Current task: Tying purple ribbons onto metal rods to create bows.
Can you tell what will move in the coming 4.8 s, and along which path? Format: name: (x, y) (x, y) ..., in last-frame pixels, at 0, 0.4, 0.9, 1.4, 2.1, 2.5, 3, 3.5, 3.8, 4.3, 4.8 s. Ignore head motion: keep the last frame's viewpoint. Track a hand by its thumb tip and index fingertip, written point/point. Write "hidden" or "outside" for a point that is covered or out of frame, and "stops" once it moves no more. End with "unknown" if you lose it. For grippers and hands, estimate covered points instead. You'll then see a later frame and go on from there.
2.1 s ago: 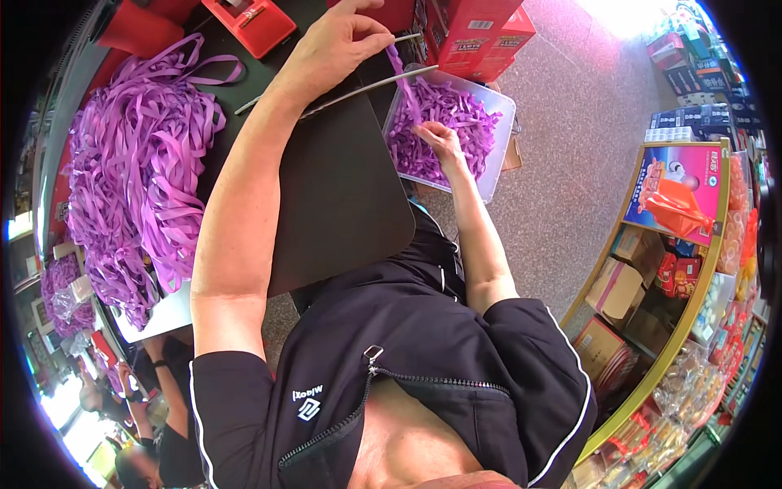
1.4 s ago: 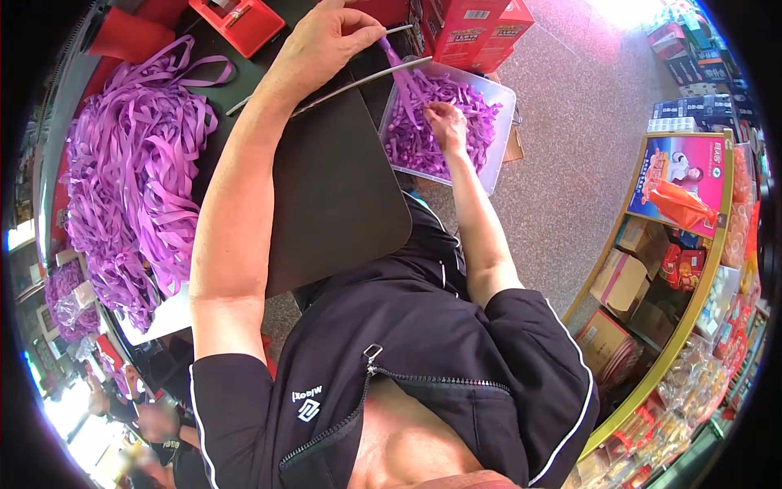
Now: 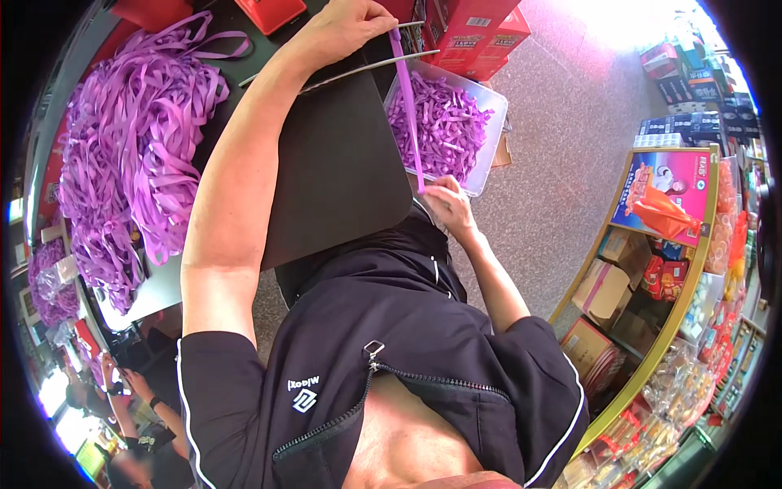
purple ribbon: (409, 112) (430, 152) (446, 156) (507, 142) (517, 95) (529, 67) (367, 41) (265, 186) (278, 205) (316, 243) (321, 286)
left hand: (394, 21)/(391, 28) (397, 22)/(398, 26) (400, 20)/(398, 23) (406, 25)/(401, 24) (402, 17)/(399, 21) outside unknown
right hand: (427, 199)/(427, 190) (450, 268)/(448, 257) (459, 303)/(464, 282) (636, 149)/(601, 158) (600, 163)/(594, 161) (565, 168)/(561, 161) (537, 181)/(522, 134) (555, 182)/(557, 156) (573, 156)/(574, 145) (563, 155)/(555, 148) (505, 174)/(504, 167)

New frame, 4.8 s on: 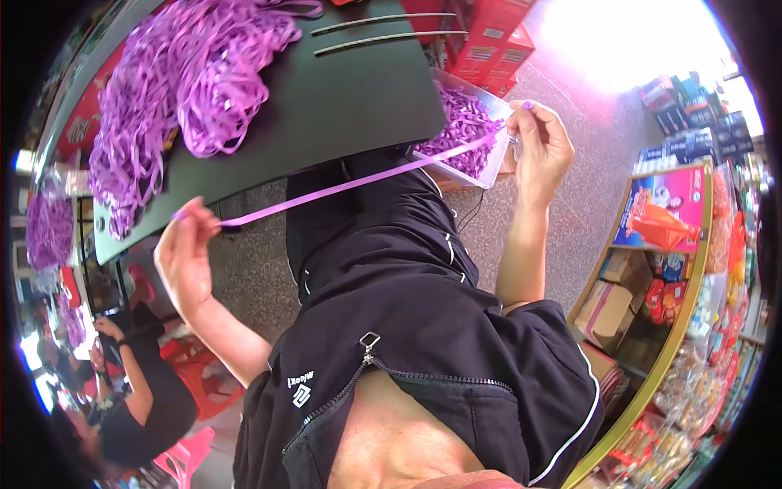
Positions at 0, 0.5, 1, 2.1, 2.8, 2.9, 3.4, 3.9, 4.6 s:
purple ribbon: (360, 182) (388, 202) (369, 195) (371, 198) (386, 197) (392, 195) (458, 218) (485, 18) (443, 35)
left hand: (188, 219)/(196, 200) (352, 197)/(357, 189) (357, 200)/(360, 190) (368, 207)/(365, 209) (365, 198)/(371, 174) (367, 187)/(375, 163) (456, 133)/(465, 104) (428, 5)/(434, 0) (434, 16)/(445, 8)
right hand: (522, 112)/(521, 109) (391, 180)/(382, 167) (390, 194)/(375, 180) (401, 202)/(384, 188) (388, 183)/(381, 173) (396, 170)/(392, 160) (494, 140)/(489, 130) (481, 32)/(478, 25) (447, 36)/(456, 37)

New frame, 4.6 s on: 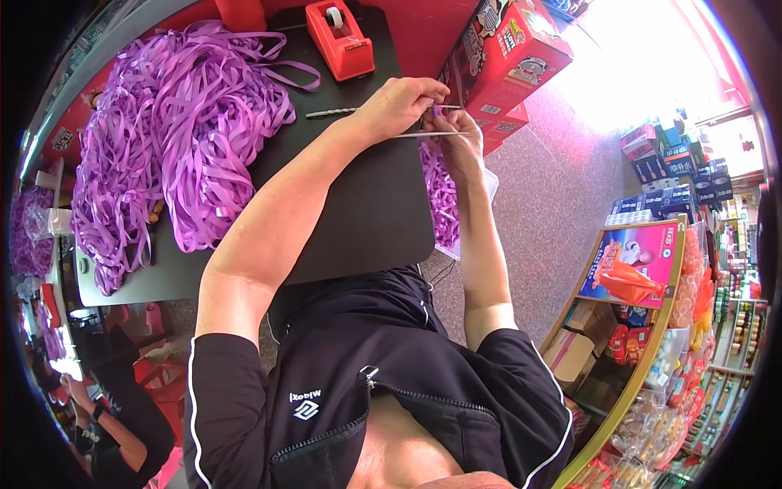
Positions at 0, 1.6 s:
right hand: (440, 118)/(449, 119) (428, 122)/(421, 112)

